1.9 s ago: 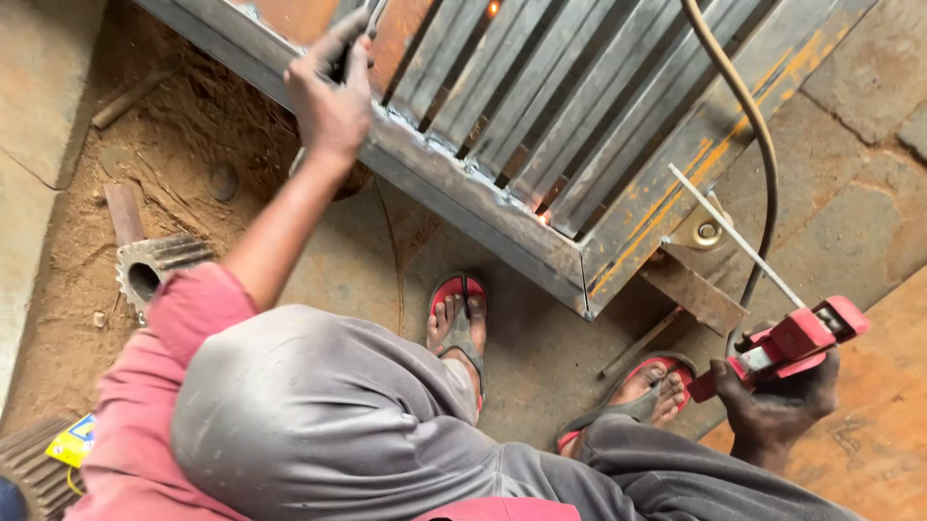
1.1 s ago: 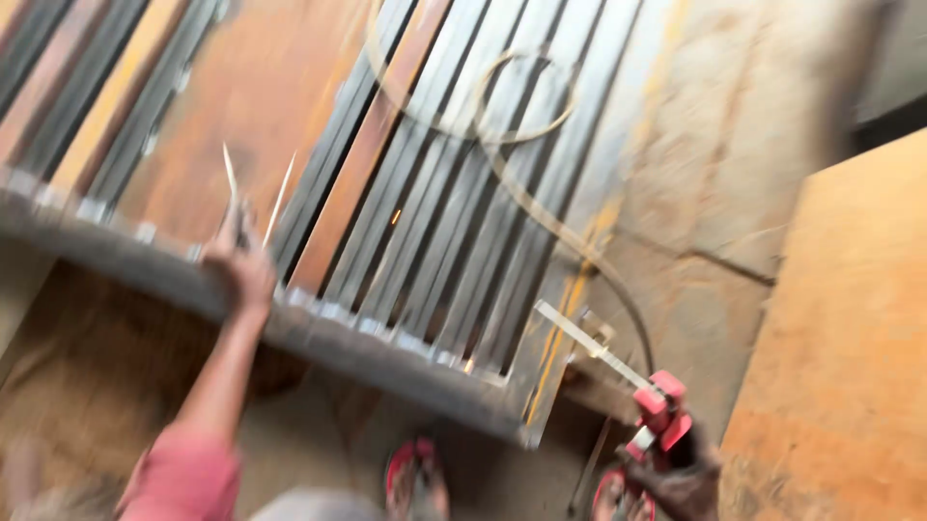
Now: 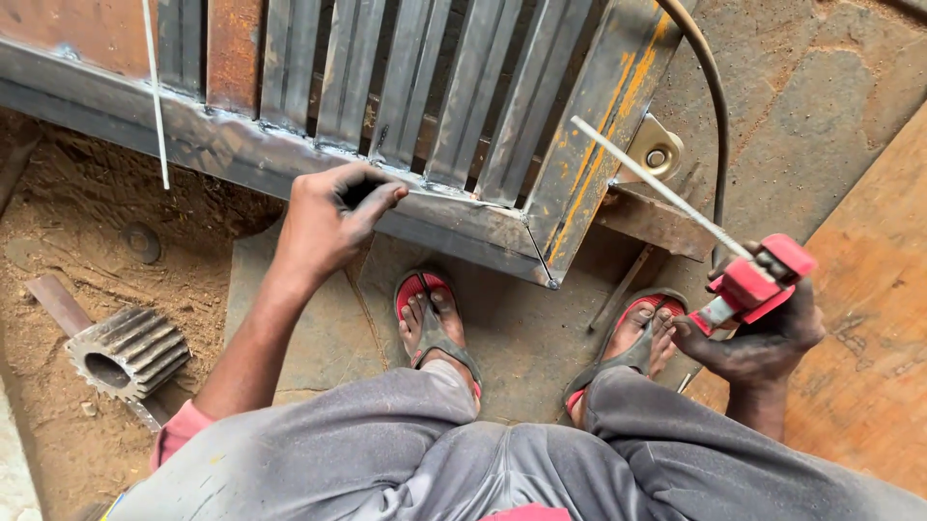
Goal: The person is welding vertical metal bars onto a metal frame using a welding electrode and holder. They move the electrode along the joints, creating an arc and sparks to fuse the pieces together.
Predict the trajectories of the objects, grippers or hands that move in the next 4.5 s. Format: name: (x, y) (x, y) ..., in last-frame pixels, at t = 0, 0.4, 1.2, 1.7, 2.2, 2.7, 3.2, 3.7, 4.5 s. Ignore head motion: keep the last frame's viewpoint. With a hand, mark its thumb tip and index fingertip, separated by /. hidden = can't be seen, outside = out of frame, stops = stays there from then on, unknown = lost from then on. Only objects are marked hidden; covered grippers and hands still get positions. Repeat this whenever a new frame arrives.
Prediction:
red electrode holder with electrode: (750, 285) (750, 242) (749, 271) (706, 292) (681, 278) (672, 271) (669, 268) (667, 272) (659, 275)
short thin filler rod: (449, 197) (461, 192) (480, 183) (483, 182) (484, 181) (484, 181) (472, 176) (477, 181) (477, 183)
left hand: (399, 188)/(396, 180) (412, 181)/(415, 174) (420, 183)/(428, 167) (425, 181)/(436, 165) (428, 179)/(438, 164) (428, 178)/(436, 165) (429, 174)/(434, 170) (418, 181)/(438, 165) (426, 182)/(435, 168)
right hand: (681, 316)/(755, 263) (688, 293)/(756, 221) (697, 303)/(771, 235) (686, 323)/(746, 238) (665, 316)/(713, 240) (660, 302)/(701, 231) (652, 308)/(699, 235) (653, 311)/(697, 236) (651, 316)/(689, 237)

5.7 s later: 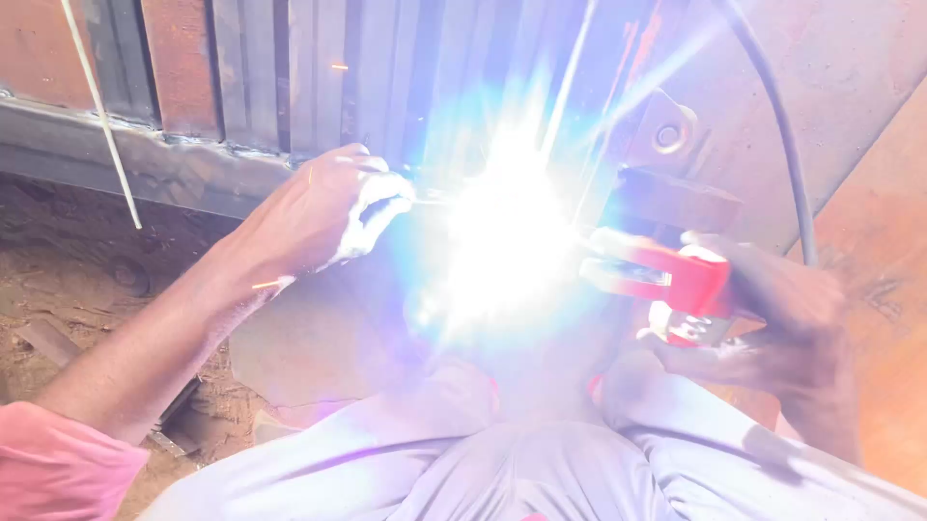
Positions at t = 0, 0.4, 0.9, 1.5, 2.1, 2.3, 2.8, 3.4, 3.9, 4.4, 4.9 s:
red electrode holder with electrode: (668, 278) (686, 289) (672, 292) (666, 284) (660, 280) (659, 281) (653, 279) (648, 277) (648, 274) (646, 270) (640, 263)
short thin filler rod: (432, 201) (457, 205) (457, 208) (454, 210) (451, 210) stops
right hand: (657, 329)/(702, 241) (673, 326)/(724, 241) (661, 332)/(704, 248) (656, 331)/(696, 248) (653, 333)/(690, 243) (651, 331)/(691, 240) (648, 332)/(679, 241) (641, 331)/(675, 243) (641, 329)/(675, 237) (643, 322)/(672, 233) (635, 318)/(665, 227)

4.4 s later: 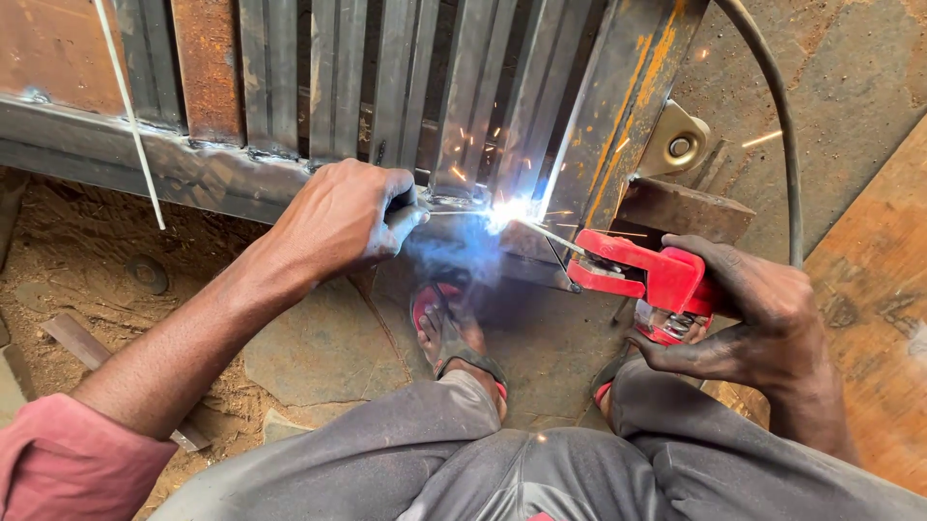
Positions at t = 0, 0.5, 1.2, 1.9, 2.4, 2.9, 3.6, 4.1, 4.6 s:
red electrode holder with electrode: (650, 276) (644, 269) (648, 261) (675, 243) (640, 249) (641, 250) (640, 248) (649, 255) (641, 252)
short thin filler rod: (458, 213) (455, 210) (442, 193) (455, 206) stops
left hand: (415, 219)/(403, 207) (414, 220)/(405, 204) (401, 205)/(390, 195) (417, 218)/(403, 203) (415, 218)/(405, 207) (415, 220)/(404, 210) (417, 217)/(409, 205) stops
right hand: (646, 328)/(677, 240) (638, 324)/(670, 234) (636, 325)/(673, 227) (653, 287)/(705, 200) (629, 305)/(663, 212) (629, 308)/(663, 213) (634, 309)/(664, 210) (636, 308)/(677, 213) (629, 306)/(663, 212)

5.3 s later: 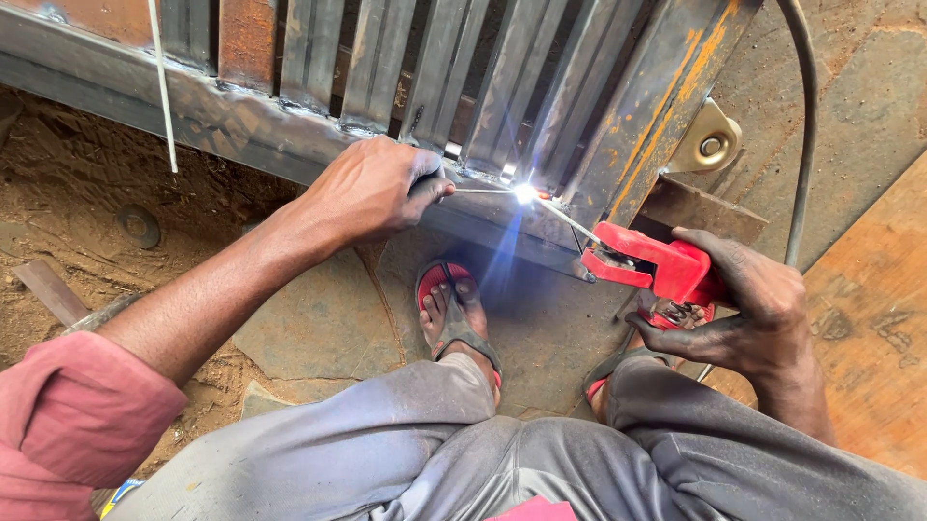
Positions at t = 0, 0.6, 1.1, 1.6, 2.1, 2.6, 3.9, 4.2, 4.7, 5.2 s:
red electrode holder with electrode: (658, 265) (655, 263) (653, 263) (670, 274) (658, 268) (671, 269) (646, 269) (643, 267) (649, 270) (630, 274)
short thin filler rod: (484, 191) (478, 191) (484, 192) (471, 131) (473, 146) (475, 191) (478, 188) (478, 184) (457, 110) (439, 82)
left hand: (448, 192)/(434, 188) (447, 191)/(441, 183) (455, 194)/(443, 180) (424, 160)/(410, 162) (436, 178)/(414, 165) (441, 207)/(431, 194) (445, 194)/(432, 194) (445, 194)/(432, 195) (418, 150)/(414, 150) (421, 136)/(406, 137)
right hand: (639, 319)/(686, 230) (641, 315)/(684, 231) (640, 313)/(683, 226) (646, 316)/(701, 229) (636, 318)/(679, 234) (642, 306)/(701, 225) (630, 315)/(678, 232) (630, 316)/(677, 233) (629, 310)/(681, 229) (620, 317)/(657, 239)

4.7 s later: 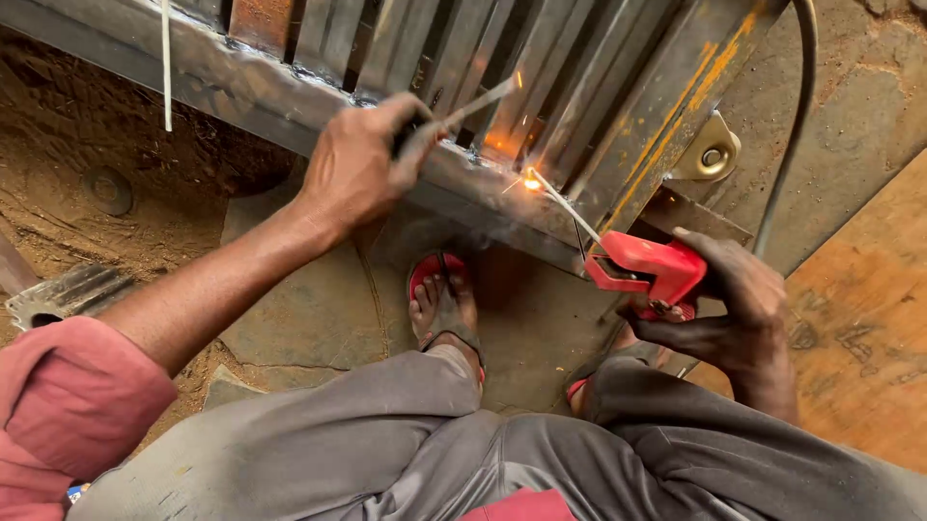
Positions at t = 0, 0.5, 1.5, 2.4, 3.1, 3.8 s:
red electrode holder with electrode: (650, 269) (631, 273) (637, 277) outside outside outside
short thin filler rod: (479, 103) (469, 72) (465, 66) hidden hidden (525, 482)
left hand: (437, 137)/(432, 138) (446, 121)/(429, 122) (447, 122)/(425, 116) outside outside (484, 516)/(483, 500)
right hand: (628, 308)/(683, 230) (618, 315)/(660, 240) (624, 324)/(666, 243) outside outside outside

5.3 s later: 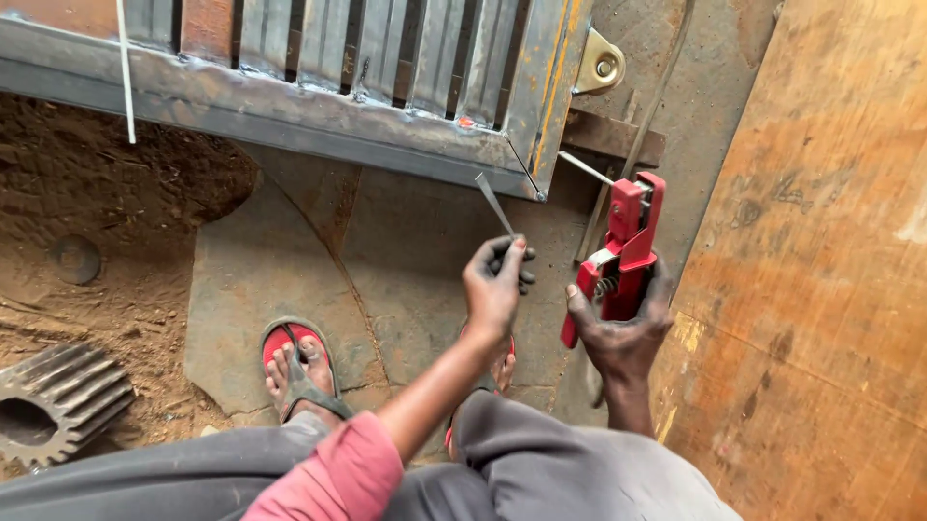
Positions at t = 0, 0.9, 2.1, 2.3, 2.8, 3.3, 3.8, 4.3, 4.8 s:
red electrode holder with electrode: (621, 253) (570, 214) (572, 217) stops
short thin filler rod: (495, 207) (363, 150) (224, 115) (228, 116) (239, 110) (298, 84) (338, 87) (345, 85) (353, 90)
left hand: (524, 241)/(528, 242) (403, 178)/(407, 184) (275, 142)/(291, 150) (277, 144)/(291, 149) (290, 143)/(299, 150) (322, 136)/(332, 143) (361, 138)/(367, 130) (376, 139)/(376, 130) (385, 141)/(383, 135)
right hand: (573, 287)/(645, 243) (523, 255)/(583, 204) (529, 254)/(578, 207) (528, 253)/(583, 206) (531, 251)/(579, 209) (532, 250)/(580, 207) (531, 252)/(578, 211) (534, 252)/(586, 209) (533, 250)/(574, 212)

